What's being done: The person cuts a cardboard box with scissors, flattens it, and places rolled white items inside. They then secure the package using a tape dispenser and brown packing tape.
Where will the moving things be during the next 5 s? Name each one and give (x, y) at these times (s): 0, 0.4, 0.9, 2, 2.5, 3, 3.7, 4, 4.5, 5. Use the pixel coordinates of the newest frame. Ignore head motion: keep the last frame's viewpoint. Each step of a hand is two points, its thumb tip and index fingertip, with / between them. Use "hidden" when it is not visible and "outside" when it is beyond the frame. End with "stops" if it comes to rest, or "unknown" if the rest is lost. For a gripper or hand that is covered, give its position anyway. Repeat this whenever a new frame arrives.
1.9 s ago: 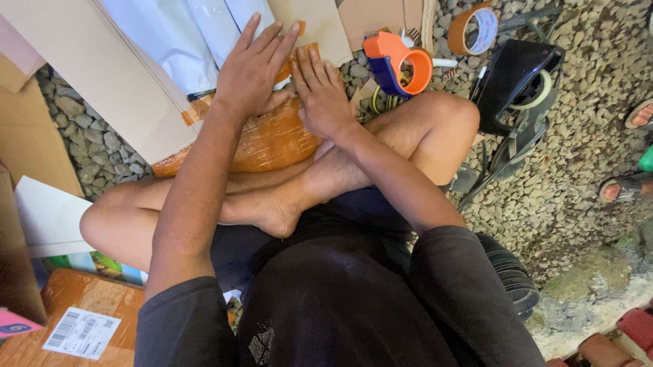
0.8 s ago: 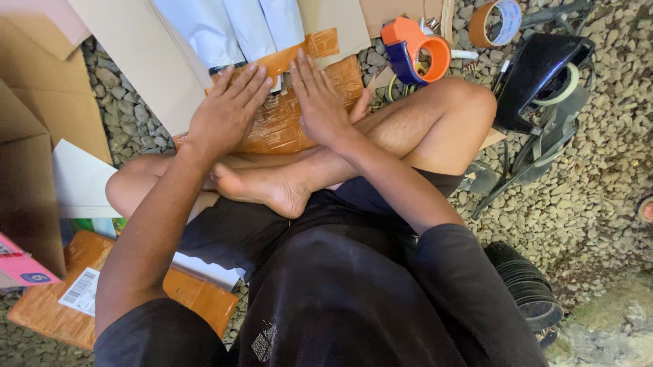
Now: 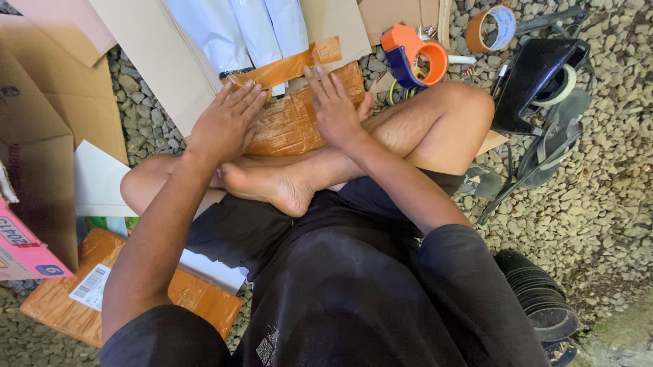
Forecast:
orange and blue tape dispenser: (412, 56) (412, 56) (413, 34) (313, 192) (301, 200) (346, 159) (394, 76) (430, 56) (433, 47) (437, 106)
long strip of brown packing tape: hidden hidden hidden hidden hidden (261, 160) (229, 94) (215, 87) (198, 86) (185, 119)
left hand: (257, 127)/(262, 92) (242, 130)/(242, 99) (180, 147)/(181, 133) (282, 186)/(289, 179) (276, 186)/(272, 186) (210, 173)/(205, 169) (123, 110)/(117, 119) (71, 116)/(62, 120) (30, 121)/(17, 132) outside
right hand: (320, 112)/(321, 97) (355, 88)/(362, 76) (411, 53)/(430, 43) (354, 210)/(359, 167) (333, 221)/(342, 176) (366, 175)/(397, 129) (409, 96)/(436, 35) (437, 83)/(470, 26) (425, 67)/(453, 19) (433, 125)/(463, 78)

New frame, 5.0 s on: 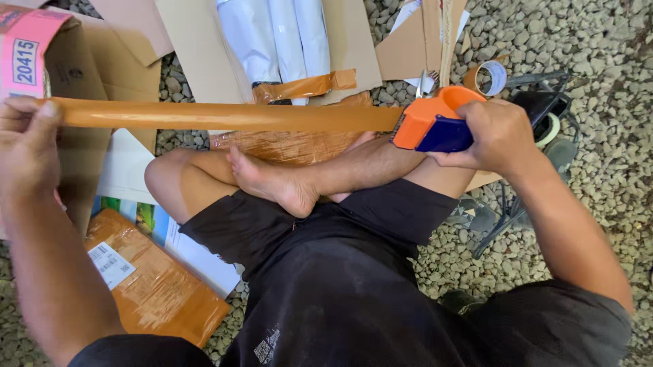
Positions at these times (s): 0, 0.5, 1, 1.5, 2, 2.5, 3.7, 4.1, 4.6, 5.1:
orange and blue tape dispenser: (437, 122) (425, 81) (409, 49) (440, 67) stops
long strip of brown packing tape: (222, 116) (270, 99) (224, 105) (54, 22) (74, 56) (293, 84) (319, 64) (304, 80) (331, 79) (335, 91)
left hand: (58, 116)/(48, 119) (118, 143)/(107, 151) (147, 141)/(124, 139) (67, 106)/(33, 95) (66, 42)/(43, 31) (159, 86)/(151, 83) (260, 110)/(226, 94) (260, 111)/(217, 91) (261, 109)/(211, 88) (256, 114)/(213, 94)
right hand: (433, 151)/(460, 112) (410, 104)/(445, 83) (383, 60)/(413, 65) (389, 55)/(408, 42) (261, 137)/(253, 97) (411, 115)/(418, 99) (325, 33)/(332, 3) (300, 50)/(292, 10) (385, 62)/(404, 31) (407, 75)/(428, 63)

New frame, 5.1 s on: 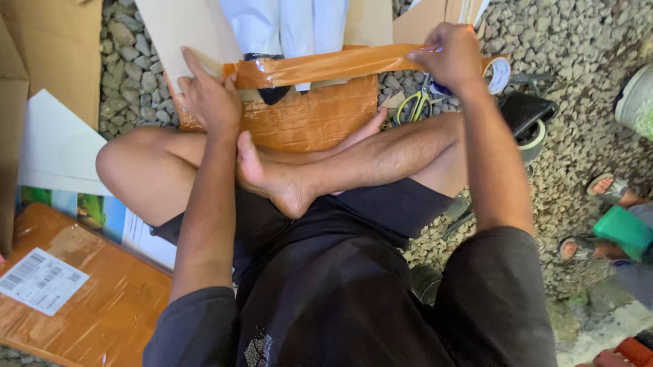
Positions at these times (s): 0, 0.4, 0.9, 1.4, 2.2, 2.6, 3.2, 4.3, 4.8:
long strip of brown packing tape: (332, 65) (305, 71) (306, 71) (313, 71) (290, 76) (282, 76) (279, 76) (280, 78) (288, 76)
left hand: (233, 79)/(179, 49) (227, 82)/(162, 51) (224, 82)/(164, 53) (221, 83)/(221, 73) (325, 109)/(321, 69) (316, 105)/(315, 71) (324, 102)/(315, 67) (326, 108)/(317, 78) (330, 104)/(322, 74)
right hand: (409, 58)/(433, 48) (372, 64)/(389, 55) (377, 65)/(394, 59) (379, 68)/(396, 60) (357, 74)/(374, 65) (347, 73)/(360, 63) (346, 70)/(357, 61) (337, 62)/(362, 48) (379, 35)/(401, 37)

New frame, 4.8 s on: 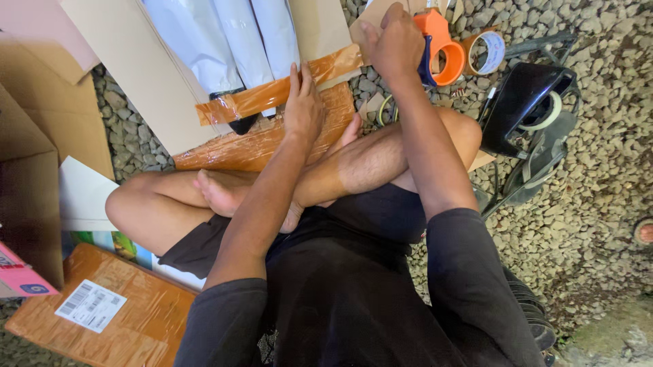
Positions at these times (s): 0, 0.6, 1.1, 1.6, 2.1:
left hand: (323, 110)/(311, 82) (325, 112)/(310, 82) (348, 106)/(345, 63) (350, 103)/(345, 61) (345, 98)/(332, 55)
right hand: (361, 29)/(385, 25) (360, 64)/(362, 61) (360, 65)/(356, 65) (356, 51)/(358, 65) (346, 53)/(350, 70)

